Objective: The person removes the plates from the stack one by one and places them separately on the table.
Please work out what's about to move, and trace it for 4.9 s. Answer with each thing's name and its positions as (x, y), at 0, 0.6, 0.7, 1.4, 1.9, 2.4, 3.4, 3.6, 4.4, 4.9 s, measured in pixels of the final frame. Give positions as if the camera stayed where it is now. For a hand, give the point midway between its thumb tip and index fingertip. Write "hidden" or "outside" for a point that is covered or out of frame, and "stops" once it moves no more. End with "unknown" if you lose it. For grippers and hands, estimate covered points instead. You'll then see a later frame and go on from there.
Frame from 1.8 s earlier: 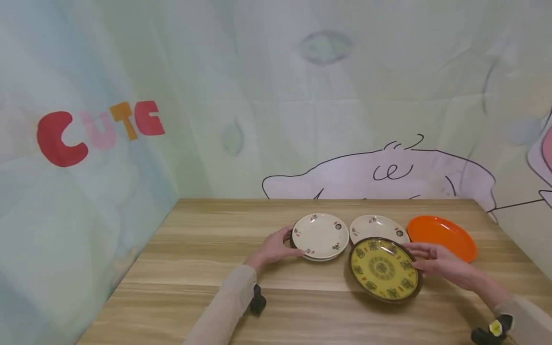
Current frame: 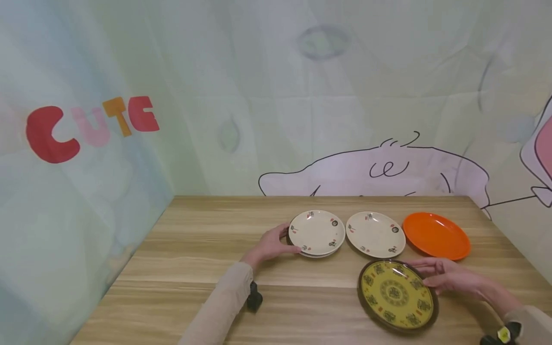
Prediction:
right hand: (401, 271) (402, 271) (401, 270) (387, 245) (355, 230) (340, 229) (330, 229) stops

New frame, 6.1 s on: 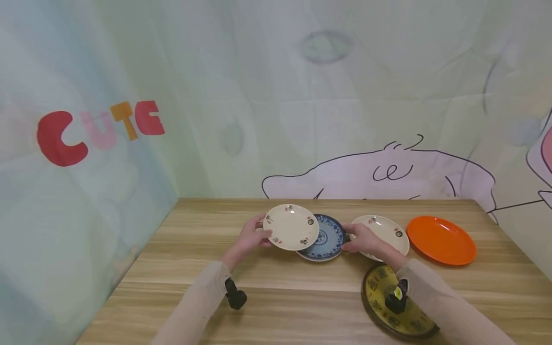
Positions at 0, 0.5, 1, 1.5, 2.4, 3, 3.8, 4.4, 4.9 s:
cream plate with small floral motifs: (291, 227) (274, 218) (262, 222) (261, 227) (263, 235) stops
left hand: (259, 222) (243, 217) (231, 220) (230, 224) (233, 233) (233, 237) (234, 218) (268, 220) (277, 227)

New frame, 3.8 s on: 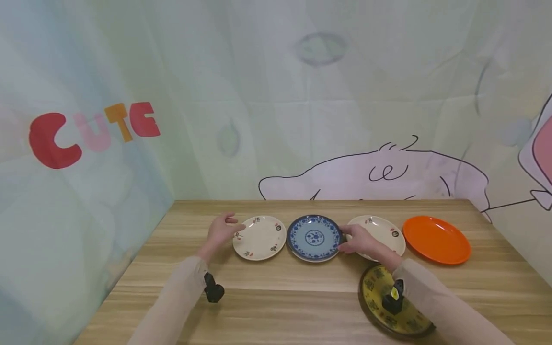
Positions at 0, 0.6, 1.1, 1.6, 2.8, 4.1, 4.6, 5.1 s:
blue patterned plate: (314, 238) (314, 238) (314, 238) (314, 238) (314, 237) (314, 235) (310, 230) (290, 223)
left hand: (231, 219) (265, 222) (274, 229) (278, 229) (282, 234) (283, 231) (278, 225) (259, 221)

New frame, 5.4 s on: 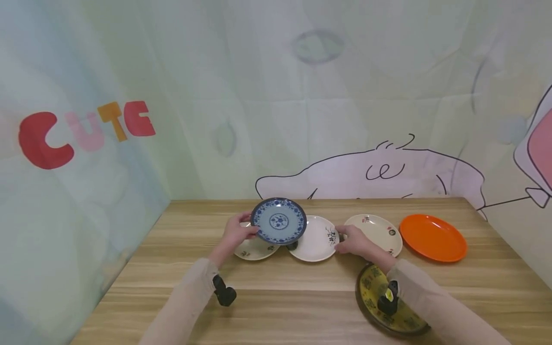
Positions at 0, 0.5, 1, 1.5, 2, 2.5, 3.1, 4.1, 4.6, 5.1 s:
blue patterned plate: (279, 221) (258, 217) (234, 213) (219, 219) (205, 224) (196, 230) (197, 232) (204, 235) stops
left hand: (247, 220) (226, 218) (202, 219) (189, 226) (174, 234) (167, 241) (168, 244) (174, 245) stops

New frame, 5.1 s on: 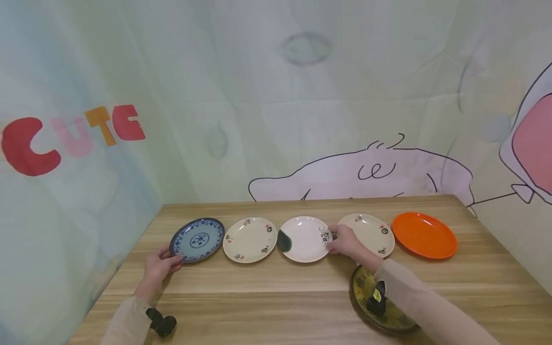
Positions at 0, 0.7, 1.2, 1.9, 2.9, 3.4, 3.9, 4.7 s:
white plate with dark green patch: (304, 240) (304, 238) (306, 239) (305, 239) (284, 254) (271, 266) (257, 279) (243, 296)
right hand: (317, 237) (317, 233) (319, 232) (319, 232) (299, 246) (286, 257) (274, 266) (261, 279)

